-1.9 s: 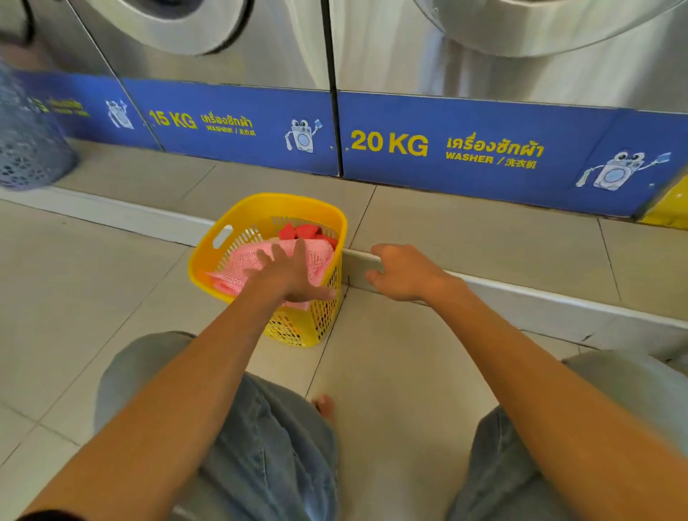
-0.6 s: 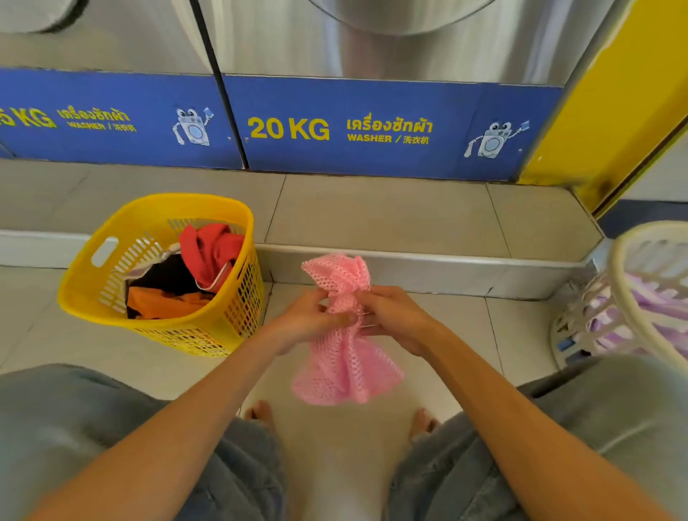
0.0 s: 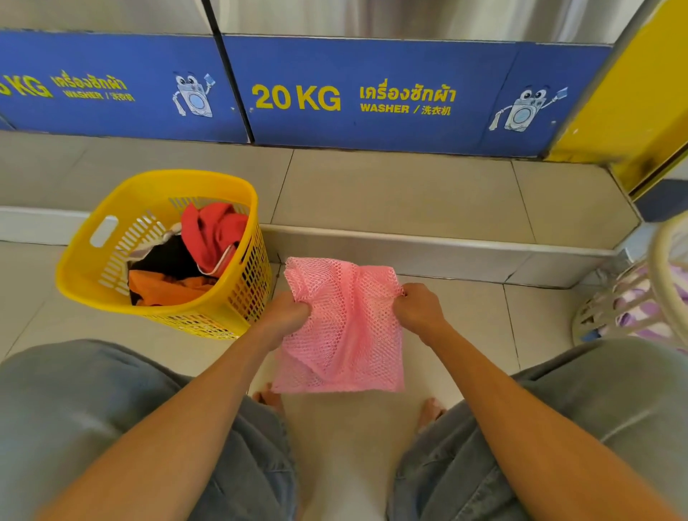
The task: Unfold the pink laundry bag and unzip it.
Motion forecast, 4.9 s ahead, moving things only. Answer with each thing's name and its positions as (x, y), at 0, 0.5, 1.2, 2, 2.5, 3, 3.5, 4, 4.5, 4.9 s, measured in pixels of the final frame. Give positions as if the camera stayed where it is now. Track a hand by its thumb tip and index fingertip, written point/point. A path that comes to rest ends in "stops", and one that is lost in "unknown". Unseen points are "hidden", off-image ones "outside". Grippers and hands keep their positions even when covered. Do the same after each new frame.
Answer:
pink mesh laundry bag: (344, 325) (349, 331) (349, 332) (343, 342) (347, 310) (339, 325) (334, 319) (341, 324) (341, 318) (336, 363)
left hand: (310, 306)/(318, 301) (330, 363)/(337, 340) (353, 339)/(342, 335) (350, 282)/(343, 287) (327, 256)/(346, 268) (308, 277)/(299, 282) (316, 341)/(315, 344) (312, 371)/(305, 356) (314, 353)/(312, 356) (303, 348)/(309, 349)
right hand: (404, 303)/(401, 310) (374, 344)/(373, 328) (379, 335)/(380, 340) (356, 300)/(365, 269) (371, 251)/(380, 264) (406, 275)/(404, 254) (336, 364)/(327, 342) (372, 380)/(376, 379) (334, 346)/(323, 338) (321, 335)/(318, 336)

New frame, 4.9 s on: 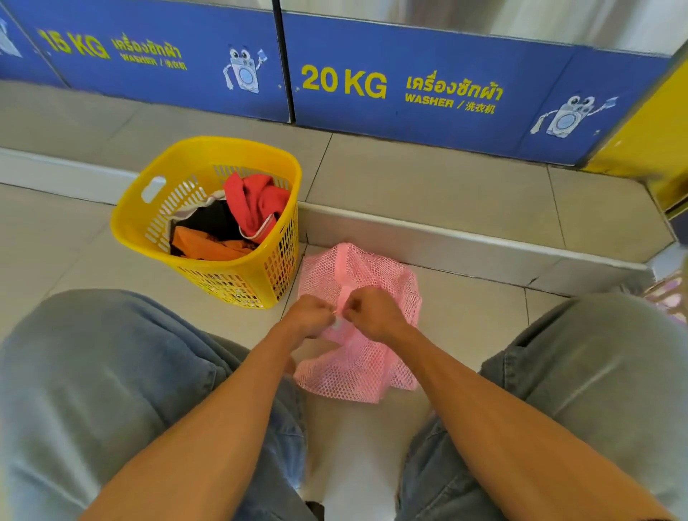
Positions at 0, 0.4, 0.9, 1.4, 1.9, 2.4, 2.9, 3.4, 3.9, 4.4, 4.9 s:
pink mesh laundry bag: (360, 338) (363, 344) (365, 341) (360, 347) (359, 352) (361, 329) (356, 348) (358, 322) (408, 270) (377, 321) (379, 325)
left hand: (329, 321)/(336, 322) (333, 315)/(339, 319) (328, 322)/(322, 310) (328, 334)/(323, 334) (351, 286)/(341, 293) (324, 350)/(320, 346) (341, 270)/(333, 279) (289, 255)/(301, 260) (304, 250)/(305, 249) (305, 285)/(312, 270) (325, 250)/(333, 228)
right hand: (348, 311)/(345, 312) (361, 311)/(352, 306) (384, 292)/(373, 291) (370, 278)/(358, 281) (360, 274)/(351, 277) (402, 230)/(393, 229) (340, 297)/(344, 300) (378, 253)/(368, 255) (439, 168)/(443, 180) (379, 272)/(370, 283) (368, 244)/(357, 256)

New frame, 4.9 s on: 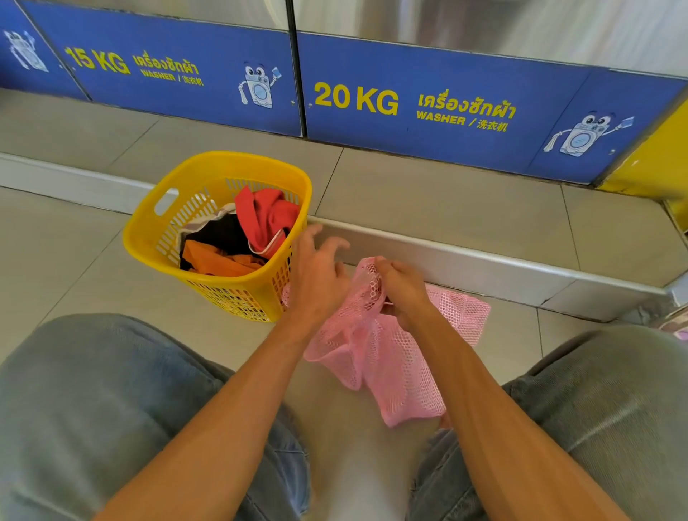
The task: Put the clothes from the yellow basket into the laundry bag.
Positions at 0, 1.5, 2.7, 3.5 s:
red shirt with white trim: (265, 218) (237, 166) (285, 257) (275, 189)
yellow plastic laundry basket: (220, 233) (231, 275) (251, 238) (251, 238)
left hand: (335, 267)/(343, 246) (179, 109)/(179, 102) (292, 266)/(282, 235) (271, 135)/(273, 123)
right hand: (377, 262)/(366, 274) (379, 253)/(371, 257) (409, 251)/(404, 253) (368, 240)/(363, 246)

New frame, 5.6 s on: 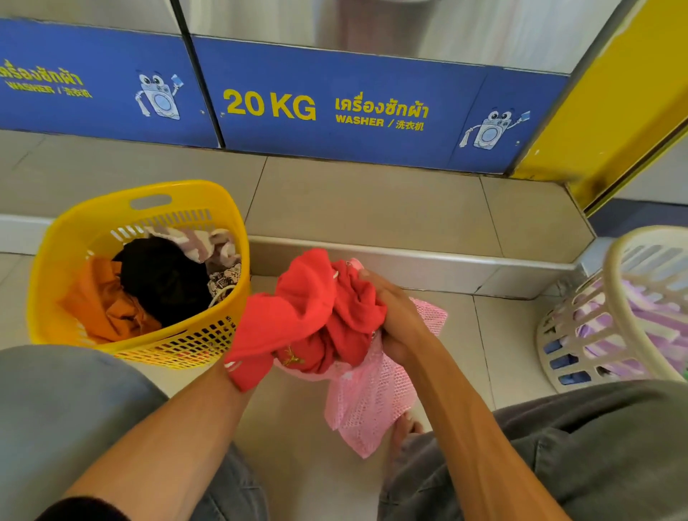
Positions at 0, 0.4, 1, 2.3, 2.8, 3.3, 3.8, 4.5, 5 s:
pink mesh laundry bag: hidden (383, 374) (365, 371) (336, 364) (340, 364) (343, 367) (343, 371) (345, 372) (367, 402)
red shirt with white trim: hidden hidden (339, 314) (299, 346) stops
black garment with patterned trim: (163, 277) (163, 277) (163, 277) (160, 270) (145, 223) (30, 144) (196, 337) (169, 241) (319, 298)

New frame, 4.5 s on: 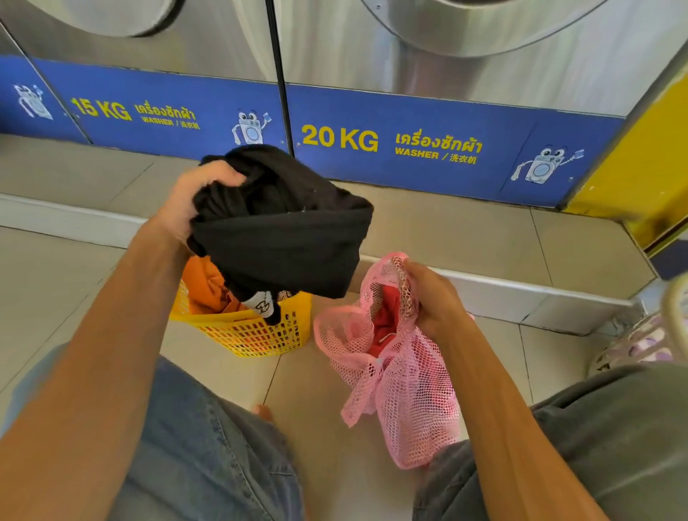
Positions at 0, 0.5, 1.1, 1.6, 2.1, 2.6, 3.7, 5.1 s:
pink mesh laundry bag: (396, 365) (414, 394) (414, 375) (408, 348) (395, 356) (379, 352) (401, 357) (414, 362)
black garment with patterned trim: (279, 231) (375, 299) (391, 369) (397, 311) (387, 342) stops
orange garment: (209, 286) (209, 286) (209, 286) (209, 286) (209, 286) (229, 281) (314, 220) (402, 320)
left hand: (254, 181)/(273, 195) (342, 304)/(351, 304) (393, 315)/(408, 313) (406, 302)/(398, 298) (394, 297)/(387, 293) (261, 297)/(233, 259) (291, 195)/(309, 193) (412, 300)/(413, 310)
right hand: (401, 258)/(393, 267) (415, 260)/(405, 270) (385, 264)/(375, 268) (417, 246)/(397, 253) (406, 266)/(392, 272) (378, 256)/(373, 265) (415, 255)/(409, 263) (417, 252)/(403, 261)

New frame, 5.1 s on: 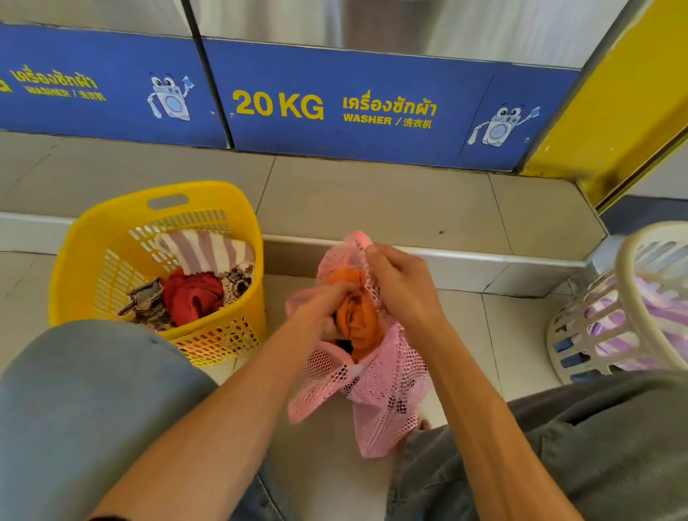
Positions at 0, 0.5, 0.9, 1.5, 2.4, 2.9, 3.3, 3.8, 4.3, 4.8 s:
pink mesh laundry bag: (371, 365) (385, 347) (366, 350) (343, 358) (346, 345) (347, 357) (351, 354) (348, 351) (353, 357) (360, 360)
orange garment: (358, 314) (367, 302) (355, 300) (339, 303) stops
mauve and white striped cloth: (204, 251) (204, 251) (204, 251) (171, 246) (221, 254) (205, 246) (228, 273) (241, 265) (208, 257) (271, 249)
left hand: (368, 290)/(370, 301) (384, 294)/(364, 302) (358, 289)/(303, 261) (239, 239)/(243, 227) (243, 259)/(213, 259) (203, 228)/(193, 232) (252, 254)/(242, 263) (250, 276)/(240, 265) (219, 219)/(205, 226) (269, 180)/(293, 198)
right hand: (366, 239)/(352, 250) (389, 246)/(377, 251) (377, 253)/(363, 258) (333, 249)/(326, 252) (344, 254)/(338, 254) (344, 259)/(337, 261) (356, 262)/(348, 265) (353, 263)/(347, 266) (360, 261)/(353, 264) (376, 253)/(369, 260)

